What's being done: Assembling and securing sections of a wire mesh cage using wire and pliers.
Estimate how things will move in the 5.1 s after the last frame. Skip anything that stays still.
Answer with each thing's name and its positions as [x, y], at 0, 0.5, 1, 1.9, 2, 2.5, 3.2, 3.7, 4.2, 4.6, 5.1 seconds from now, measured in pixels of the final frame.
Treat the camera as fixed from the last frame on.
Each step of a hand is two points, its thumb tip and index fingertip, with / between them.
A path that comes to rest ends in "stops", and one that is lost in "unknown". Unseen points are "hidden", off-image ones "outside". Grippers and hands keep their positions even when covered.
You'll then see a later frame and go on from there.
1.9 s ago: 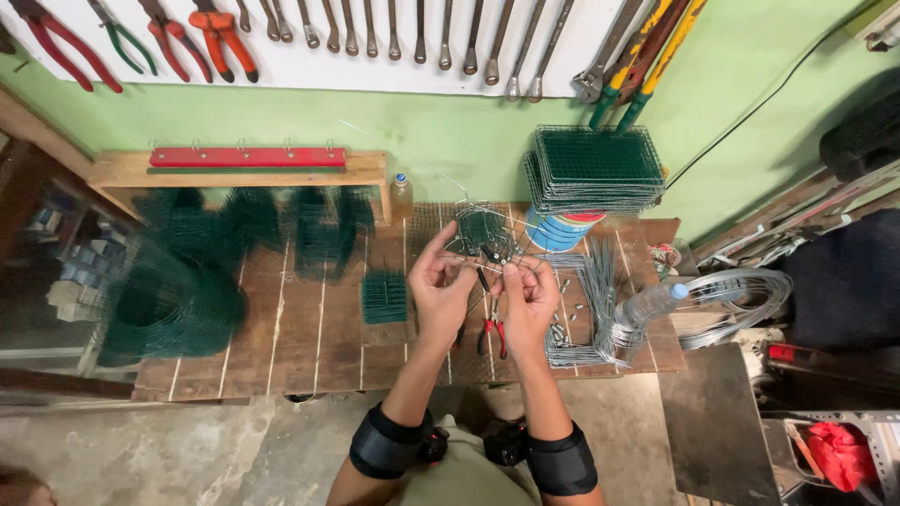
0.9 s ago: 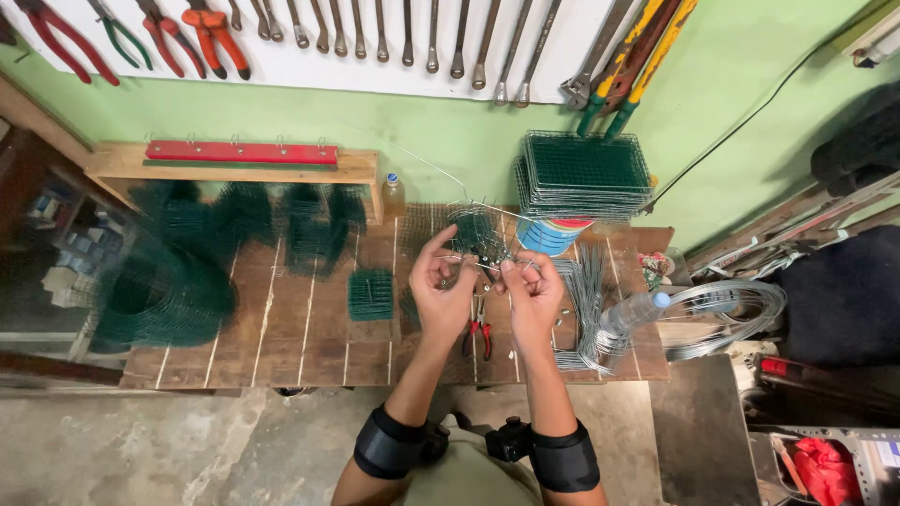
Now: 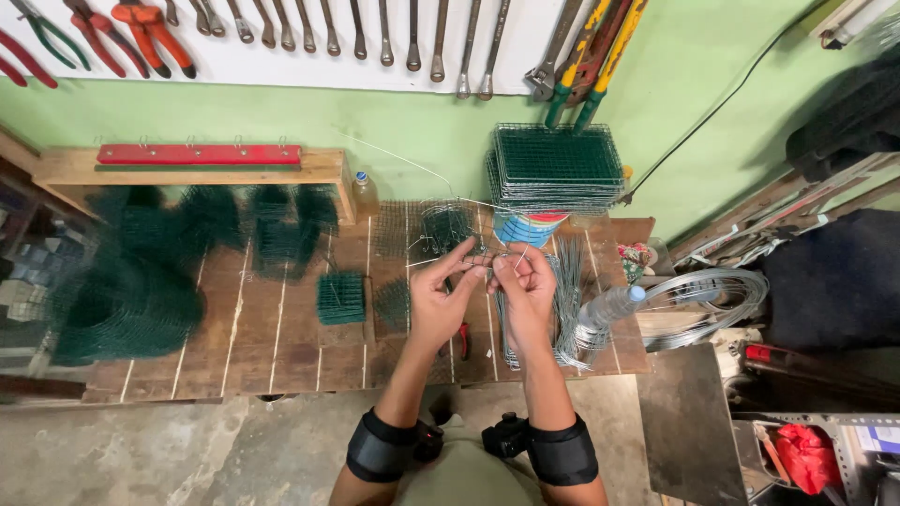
bent wire frame with mesh panel: [481, 239] [487, 234] [487, 233] [492, 234] [494, 236] [494, 236] [492, 230] [488, 238] [481, 260] [459, 239] [442, 195]
left hand: [481, 271]/[472, 238] [483, 262]/[474, 229] [480, 259]/[477, 238] [479, 260]/[471, 236] [482, 261]/[475, 239] [490, 265]/[489, 250] [478, 258]/[470, 237] [478, 259]/[471, 230] [454, 280]/[445, 198] [430, 232]/[411, 169] [436, 240]/[430, 200]
right hand: [500, 263]/[508, 246] [501, 256]/[509, 241] [500, 257]/[508, 243] [496, 273]/[519, 238] [500, 270]/[530, 232] [507, 265]/[533, 234] [516, 256]/[521, 235] [518, 247]/[521, 229] [512, 239]/[506, 206] [492, 241]/[482, 231] [491, 210]/[484, 200]

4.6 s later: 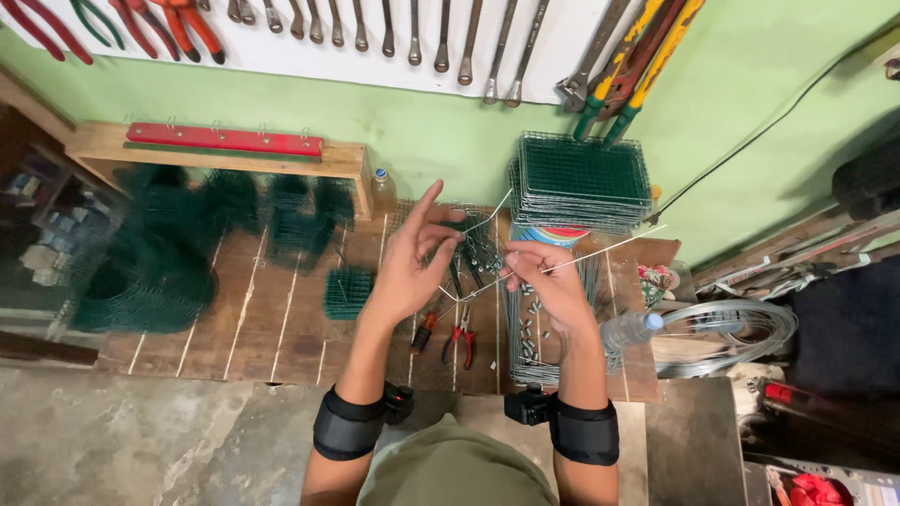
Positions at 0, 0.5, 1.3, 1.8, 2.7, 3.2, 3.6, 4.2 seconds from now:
bent wire frame with mesh panel: [478, 254] [466, 208] [471, 216] [472, 225] [474, 231] [478, 235] stops
left hand: [450, 245]/[438, 180] [455, 254]/[453, 212] [452, 250]/[447, 219] [455, 251]/[444, 252] [455, 256]/[447, 241] [466, 268]/[455, 249] [458, 267]/[451, 251] [467, 284]/[466, 241]
right hand: [511, 259]/[502, 247] [514, 228]/[508, 217] [513, 249]/[513, 233] [512, 253]/[512, 240] [514, 259]/[513, 246] [520, 261]/[519, 249] [512, 266]/[512, 253] [520, 265]/[516, 252]

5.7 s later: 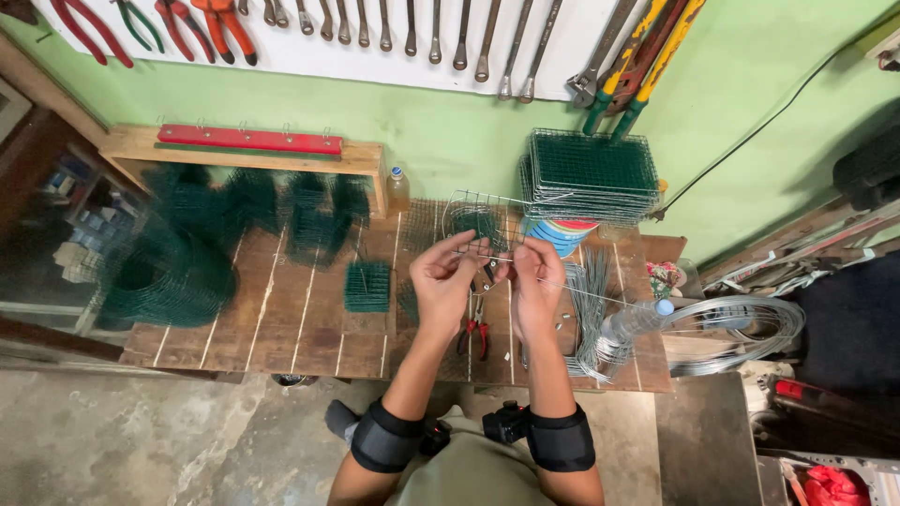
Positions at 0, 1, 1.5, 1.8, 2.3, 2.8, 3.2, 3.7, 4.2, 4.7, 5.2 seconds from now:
left hand: [474, 254]/[474, 232] [504, 275]/[493, 231] [508, 269]/[489, 230] [505, 270]/[506, 253] [494, 256]/[493, 239] [503, 263]/[500, 226] [500, 264]/[501, 230] [493, 266]/[493, 230] [499, 254]/[497, 234] [496, 259]/[498, 231] [501, 253]/[492, 218]
right hand: [520, 254]/[520, 240] [539, 250]/[530, 245] [539, 254]/[529, 254] [530, 262]/[523, 262] [531, 254]/[504, 251] [541, 251]/[516, 272] [534, 254]/[511, 280] [526, 252]/[516, 271] stops

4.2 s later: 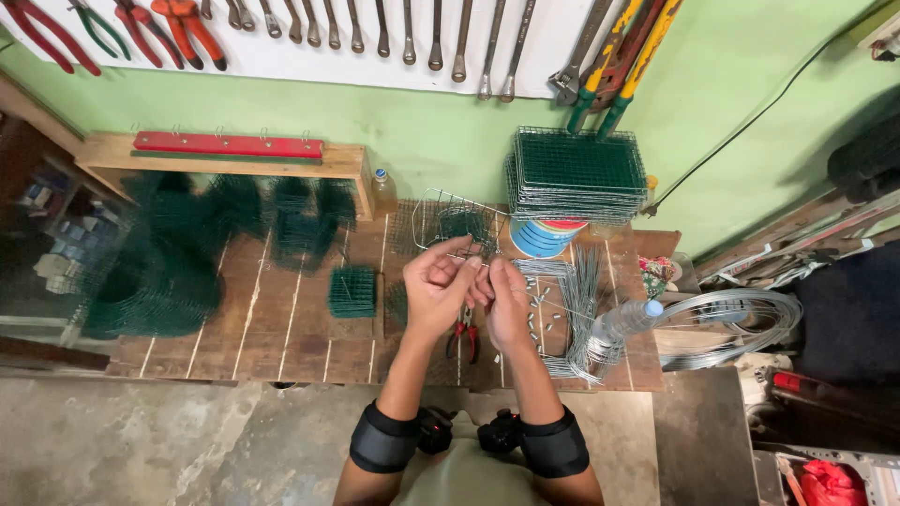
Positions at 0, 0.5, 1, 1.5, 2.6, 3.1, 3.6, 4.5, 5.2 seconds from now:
bent wire frame with mesh panel: [454, 228] [457, 229] [456, 226] [455, 224] [380, 223] [343, 232] [321, 228] [342, 241] [375, 240]
screwdriver with orange and black handle: [420, 326] [420, 326] [420, 326] [420, 326] [420, 326] [420, 326] [420, 326] [433, 316] [469, 305]
left hand: [475, 262]/[474, 241] [473, 267]/[475, 238] [477, 262]/[467, 226] [480, 258]/[467, 217] [372, 252]/[337, 198] [296, 252]/[333, 187] [299, 223]/[322, 179] [309, 234]/[331, 186] [349, 219]/[368, 200]
right hand: [500, 261]/[490, 284] [502, 259]/[492, 282] [500, 255]/[489, 277] [503, 248]/[495, 264] [420, 240]/[430, 252] [391, 234]/[389, 234] [445, 260]/[440, 270] [415, 343]/[424, 325] [482, 312]/[487, 308]

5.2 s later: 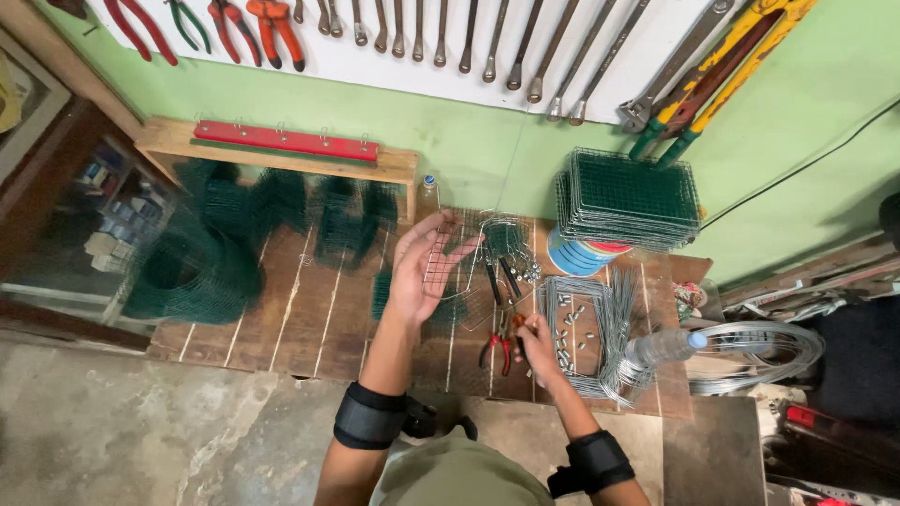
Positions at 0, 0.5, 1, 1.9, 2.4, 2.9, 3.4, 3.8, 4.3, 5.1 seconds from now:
bent wire frame with mesh panel: [453, 257] [487, 276] [498, 281] [489, 279] [494, 284] [502, 293] stops
screwdriver with orange and black handle: [517, 323] [601, 322] [607, 316] [598, 307] [629, 314] [645, 330] [642, 328] [655, 316] [677, 325] [634, 313]
left hand: [431, 235]/[450, 217] [495, 252]/[500, 237] [509, 252]/[516, 235] [502, 250]/[510, 234] [511, 258]/[520, 245] [519, 269]/[528, 260] [521, 271]/[528, 260] [534, 270]/[540, 256] [528, 259]/[532, 249] [529, 264]/[534, 257]
right hand: [520, 329]/[525, 325] [583, 326]/[576, 297] [585, 319]/[576, 291] [579, 317]/[575, 285] [610, 316]/[589, 282] [623, 322]/[584, 294] [621, 317]/[582, 289] [632, 305]/[602, 280] [613, 309]/[603, 276] [607, 308]/[586, 281]

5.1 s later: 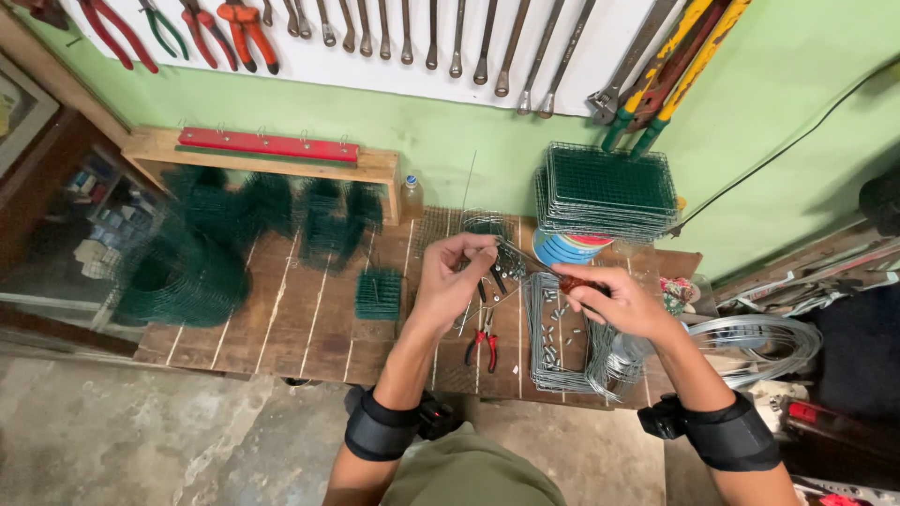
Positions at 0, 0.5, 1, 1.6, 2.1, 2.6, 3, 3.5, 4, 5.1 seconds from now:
bent wire frame with mesh panel: [470, 281] [473, 274] [477, 279] [477, 280] [479, 281] [483, 280] [481, 283] [478, 284] [478, 292] [482, 300]
screwdriver with orange and black handle: [570, 284] [566, 288] [575, 299] [579, 296] [576, 285] [572, 272] [570, 291] [582, 298] [581, 302] [589, 301]
left hand: [492, 252]/[497, 245] [491, 248]/[498, 238] [498, 254]/[501, 245] [500, 257]/[505, 246] [502, 255]/[507, 245] [503, 254]/[507, 241] [504, 255]/[507, 242] [498, 253]/[510, 255] [503, 265]/[514, 253] [500, 275]/[509, 273]
right hand: [574, 293]/[554, 268] [568, 301]/[552, 268] [587, 303]/[550, 275] [588, 302]/[555, 275] [581, 295]/[561, 272] [570, 287]/[551, 266] [561, 311]/[558, 248] [581, 317]/[558, 270] [584, 312]/[557, 279] [593, 312]/[559, 278]

